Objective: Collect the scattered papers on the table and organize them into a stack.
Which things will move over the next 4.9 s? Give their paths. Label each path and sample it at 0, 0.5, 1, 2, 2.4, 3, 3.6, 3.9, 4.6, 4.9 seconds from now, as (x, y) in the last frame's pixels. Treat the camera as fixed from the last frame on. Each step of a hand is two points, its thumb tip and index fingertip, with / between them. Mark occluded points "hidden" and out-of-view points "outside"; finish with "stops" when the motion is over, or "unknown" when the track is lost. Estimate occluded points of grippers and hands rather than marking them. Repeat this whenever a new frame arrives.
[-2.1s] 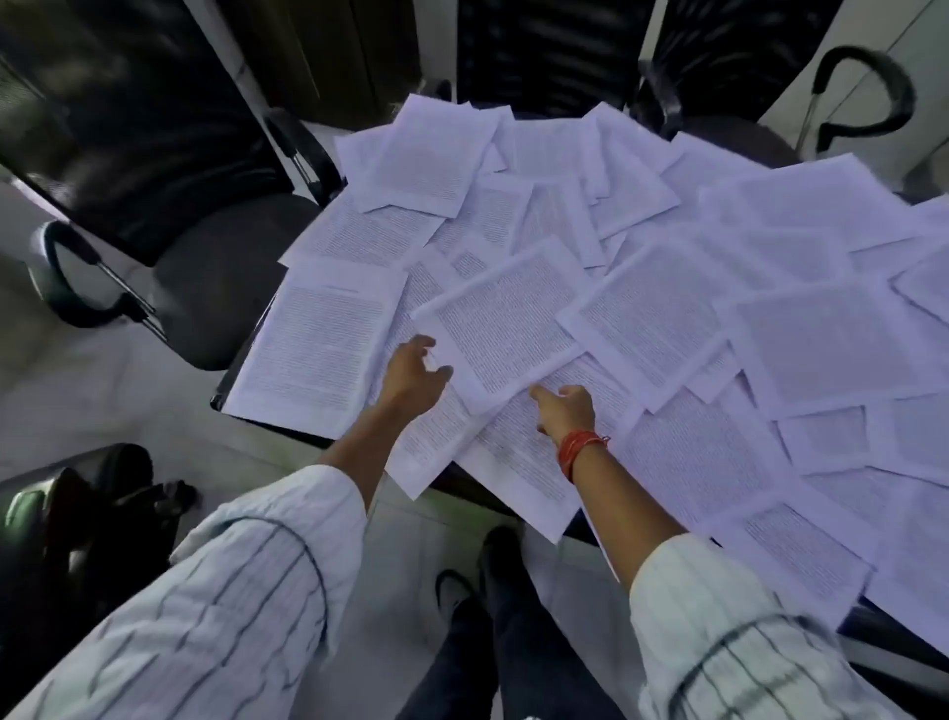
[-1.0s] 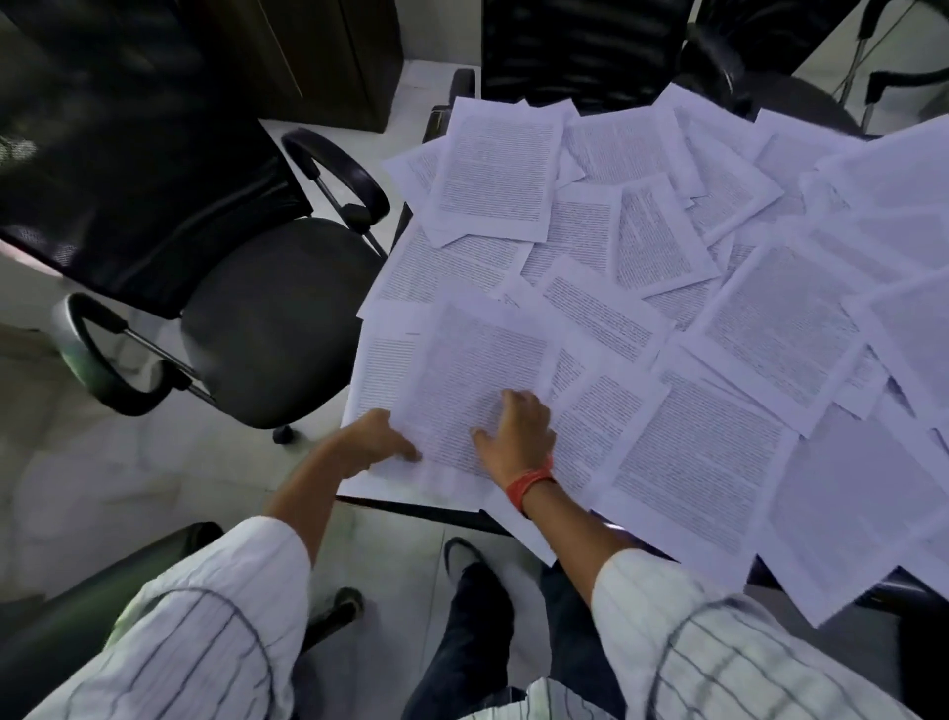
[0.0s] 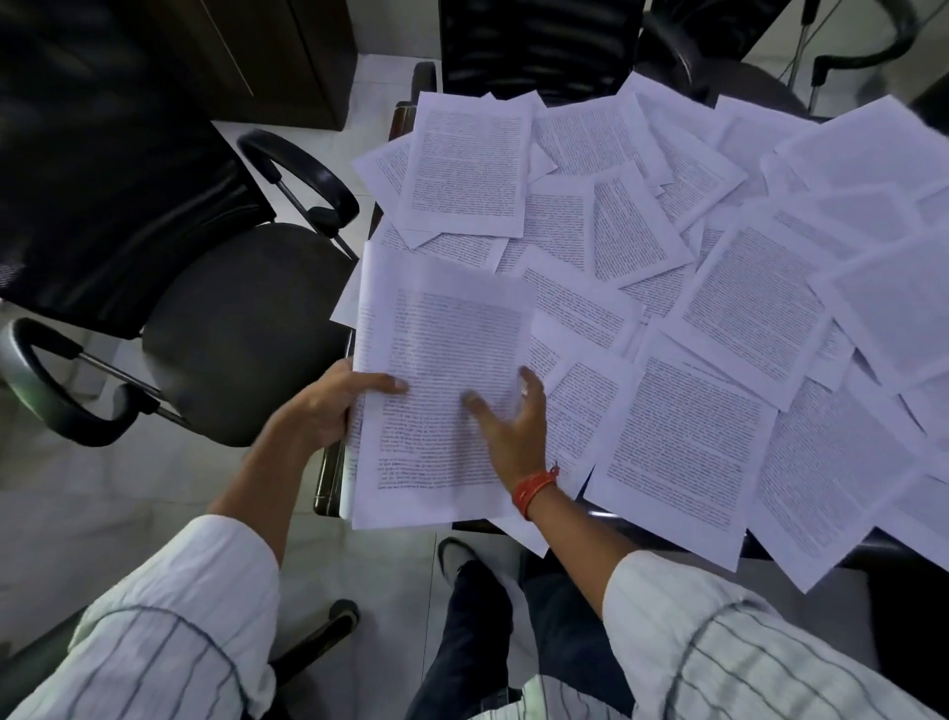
stack of printed papers: (442, 389) (494, 399) (507, 398) (541, 378) (559, 391) (502, 420) (550, 461) (544, 389) (622, 417) (629, 373)
printed paper sheet: (685, 445) (685, 445) (685, 445) (685, 445) (685, 445) (659, 431) (544, 440) hidden hidden hidden
printed paper sheet: hidden hidden hidden hidden hidden hidden hidden (671, 322) (643, 319) (624, 352)
left hand: (411, 396)/(411, 378) (449, 366)/(416, 327) (497, 394)/(490, 377) (502, 370)/(480, 315) (529, 385)/(494, 327) (458, 422)/(458, 393) (525, 438)/(523, 430) (519, 366)/(519, 356) (584, 333)/(592, 343) (598, 349)/(592, 351)
right hand: (468, 388)/(513, 365) (515, 418)/(572, 411) (536, 411)/(548, 421) (572, 399)/(615, 372) (571, 409)/(615, 389) (614, 445)/(629, 430) (543, 440)/(549, 438) (705, 373)/(742, 331) (645, 425)/(632, 415) (634, 451)/(631, 450)

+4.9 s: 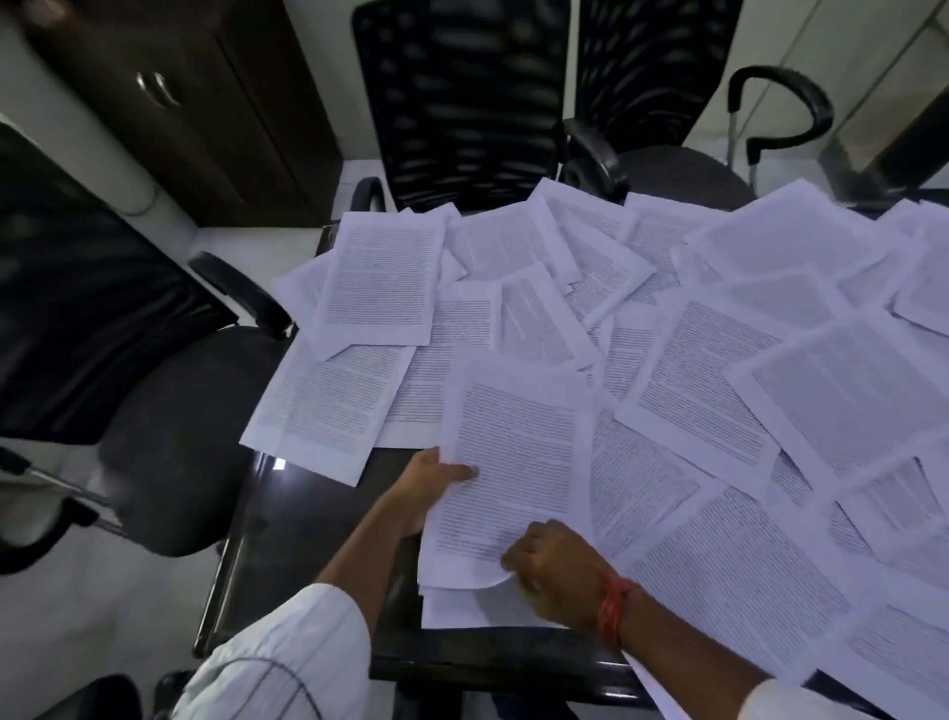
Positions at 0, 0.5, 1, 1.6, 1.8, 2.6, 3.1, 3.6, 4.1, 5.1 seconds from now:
stack of printed papers: (504, 497) (304, 462) (247, 436) (269, 428) (297, 426) (242, 429) (226, 443) (302, 430) (318, 390) (331, 411)
printed paper sheet: (381, 278) (381, 278) (382, 278) (378, 258) (331, 259) (249, 414) hidden hidden hidden hidden
printed paper sheet: hidden (299, 282) (299, 282) (299, 282) (299, 282) (346, 270) (339, 269) (302, 382) (324, 373) hidden
left hand: (479, 468)/(480, 467) (263, 458)/(274, 457) (215, 433)/(226, 432) (229, 425)/(243, 421) (253, 422)/(264, 415) (201, 417)/(211, 417) (185, 432)/(193, 437) (253, 398)/(253, 402) (277, 387)/(278, 384) (300, 392)/(281, 348)
right hand: (525, 581)/(520, 581) (416, 356)/(432, 345) (335, 354)/(357, 320) (364, 297)/(362, 296) (332, 306)/(318, 288) (319, 322)/(360, 299) (336, 314)/(343, 305) (362, 439)/(336, 426) (384, 427)/(378, 374) (354, 409)/(411, 366)

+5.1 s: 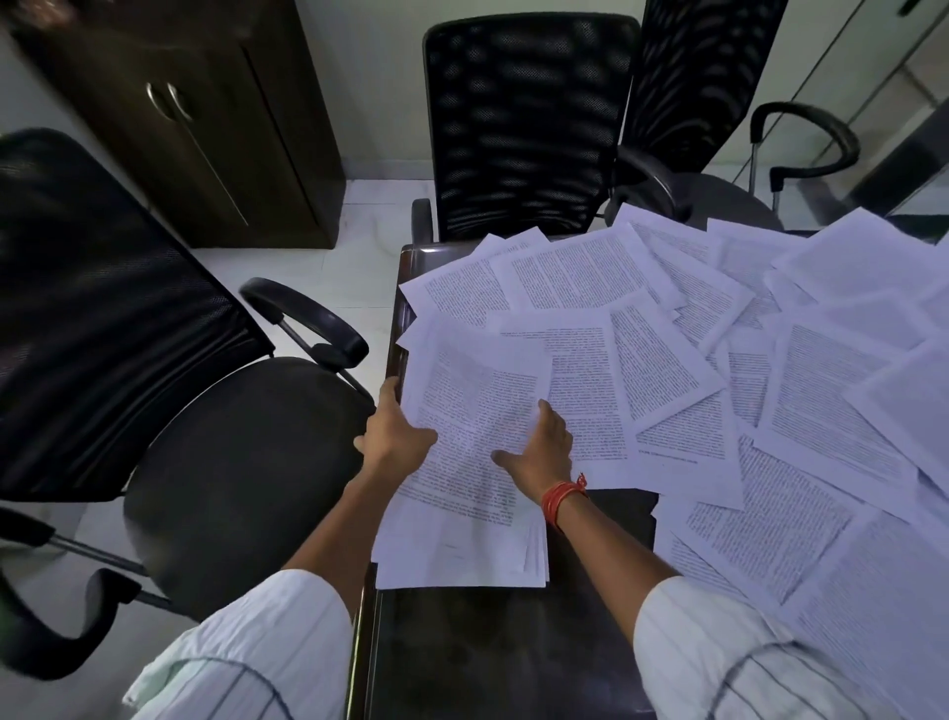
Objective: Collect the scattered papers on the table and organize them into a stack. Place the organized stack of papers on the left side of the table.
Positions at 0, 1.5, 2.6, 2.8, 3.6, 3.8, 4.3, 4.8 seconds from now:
stack of printed papers: (466, 453) (527, 527) (423, 538) (421, 537) (480, 540) (486, 534) (482, 473) (494, 481)
printed paper sheet: (571, 389) (571, 389) (556, 403) (559, 404) (492, 506) (476, 515) hidden hidden
left hand: (436, 435)/(405, 385) (525, 651)/(512, 591) (371, 564)/(375, 555) (369, 561)/(373, 551) (424, 505)/(439, 519) (428, 484)/(451, 501) (443, 521)/(441, 486) (464, 541)/(454, 491)
right hand: (489, 449)/(541, 400) (632, 600)/(635, 570) (522, 482)/(541, 439) (505, 487)/(557, 436) (479, 606)/(468, 542) (474, 633)/(452, 563) (545, 486)/(563, 458) (560, 539)/(572, 498)

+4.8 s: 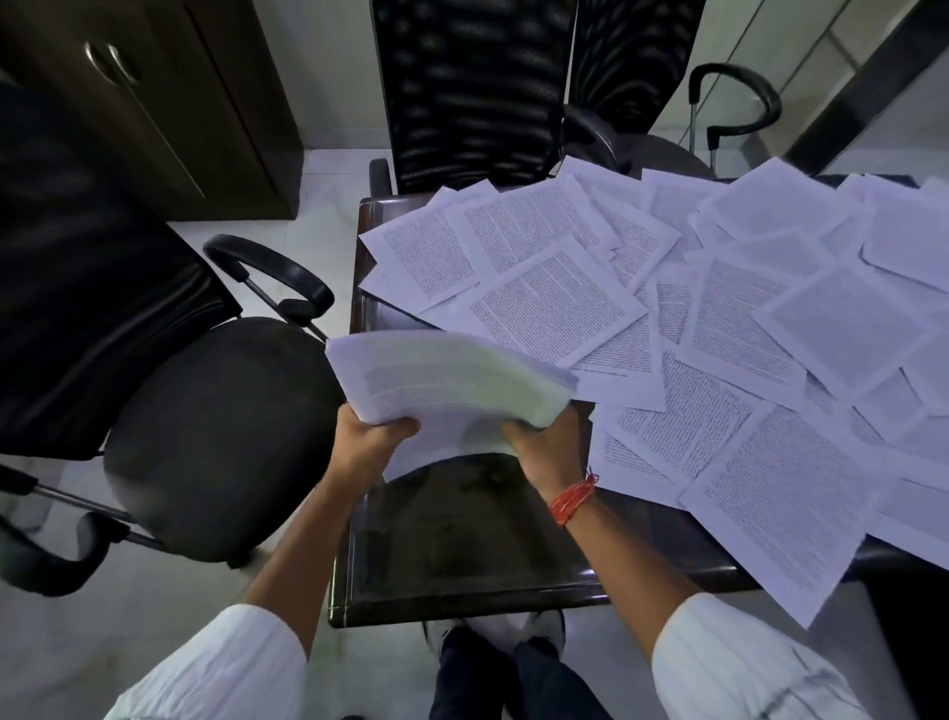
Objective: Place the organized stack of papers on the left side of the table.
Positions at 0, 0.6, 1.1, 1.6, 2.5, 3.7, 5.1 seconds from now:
stack of printed papers: (452, 398) (422, 489) (423, 480) stops
bundle of printed papers: (552, 304) (552, 304) (589, 299) (632, 283) (593, 324) (564, 288) (465, 284)
printed paper sheet: (522, 226) (522, 226) (522, 226) (522, 226) (522, 226) (522, 226) (540, 219)
left hand: (420, 421)/(411, 387) (398, 477)/(335, 432) (567, 374)/(511, 340) (584, 370)/(582, 380) (554, 314)/(523, 309) (519, 292)/(512, 296) (429, 332)/(426, 320)
right hand: (502, 424)/(510, 388) (487, 471)/(509, 433) (623, 395)/(646, 367) (622, 343)/(639, 358) (609, 347)/(620, 348) (603, 295)/(601, 308) (566, 246)/(556, 227)

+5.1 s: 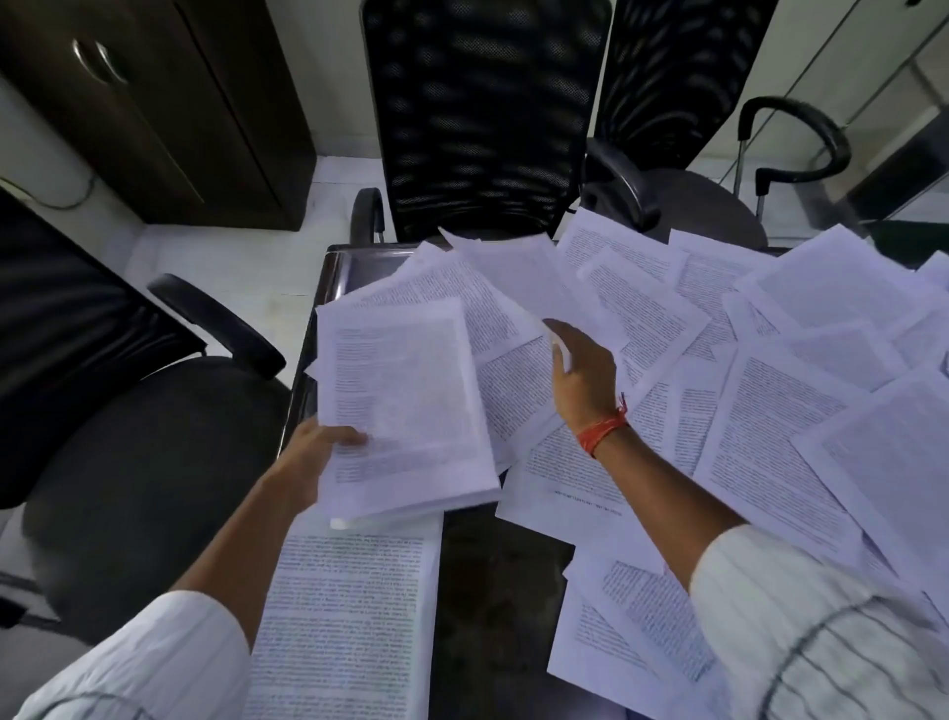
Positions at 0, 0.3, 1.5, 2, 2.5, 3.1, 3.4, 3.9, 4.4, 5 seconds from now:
bundle of printed papers: (403, 408) (422, 438) (317, 403) (409, 412) (339, 395) (400, 436) (368, 412) (271, 395) (421, 515) (544, 549)
printed paper sheet: (534, 294) (423, 422) hidden hidden hidden hidden hidden hidden hidden hidden
printed paper sheet: (430, 290) (430, 290) (453, 312) (390, 390) hidden hidden hidden hidden hidden hidden
printed paper sheet: (516, 389) (516, 389) (516, 389) (516, 389) (509, 338) (383, 427) hidden hidden hidden hidden
printed paper sheet: hidden hidden (398, 294) (398, 294) (398, 294) (398, 294) (398, 294) (412, 344) (451, 404) (584, 563)
left hand: (368, 444)/(370, 424) (342, 379)/(395, 403) (299, 432)/(290, 407) (371, 410)/(381, 402) (292, 424)/(294, 412) (322, 391)/(363, 408) (331, 432)/(330, 417) (240, 430)/(235, 415) (366, 510)/(373, 492) (517, 566)/(512, 540)
right hand: (555, 345)/(545, 321) (483, 454)/(462, 446) (456, 330)/(457, 299) (364, 392)/(388, 397) (483, 385)/(503, 368) (414, 500)/(411, 432) (448, 385)/(470, 352) (448, 399)/(435, 386) (539, 440)/(519, 420) (635, 575)/(590, 538)

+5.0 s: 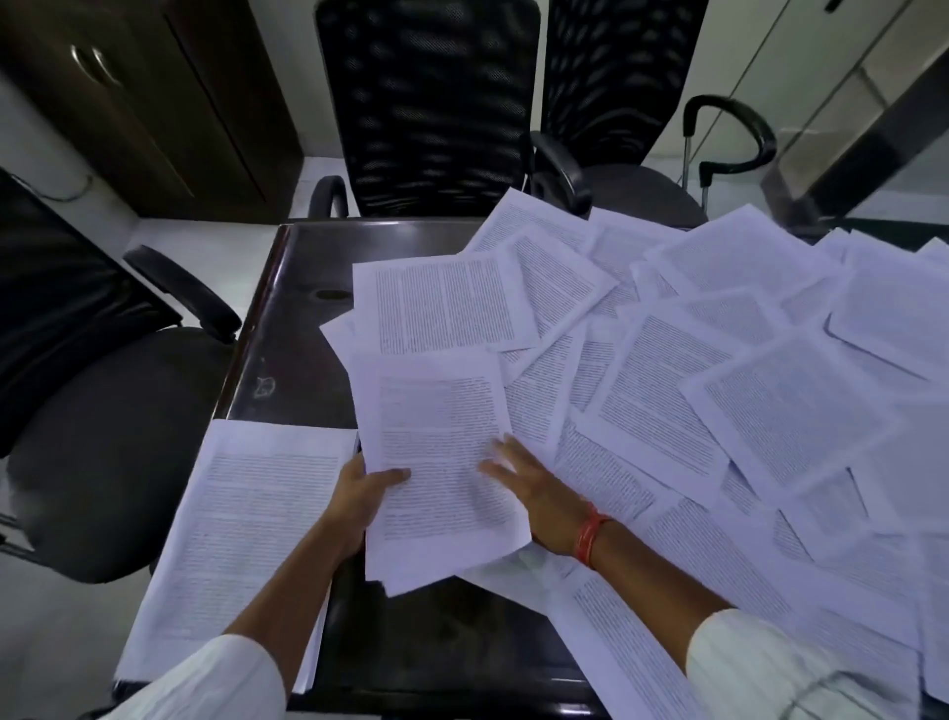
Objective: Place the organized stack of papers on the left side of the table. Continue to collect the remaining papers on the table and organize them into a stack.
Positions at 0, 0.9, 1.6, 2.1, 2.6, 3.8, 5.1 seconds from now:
bundle of printed papers: (437, 463) (515, 452) (316, 518) (253, 557) (260, 549) stops
small bunch of printed papers: (442, 304) (442, 304) (442, 304) (442, 304) (425, 307) (434, 429) (410, 327)
printed paper sheet: (560, 282) (560, 282) (560, 282) (560, 282) (560, 282) (560, 282) (528, 279)
left hand: (410, 474)/(409, 453) (462, 482)/(459, 444) (251, 526)/(241, 502) (196, 544)/(181, 528) (295, 393)/(278, 374) (386, 432)/(392, 427) (380, 346)/(379, 340)
right hand: (522, 491)/(482, 458) (558, 476)/(567, 440) (365, 536)/(381, 504) (290, 568)/(322, 549) (361, 397)/(402, 336) (492, 474)/(478, 464) (513, 325)/(561, 312)

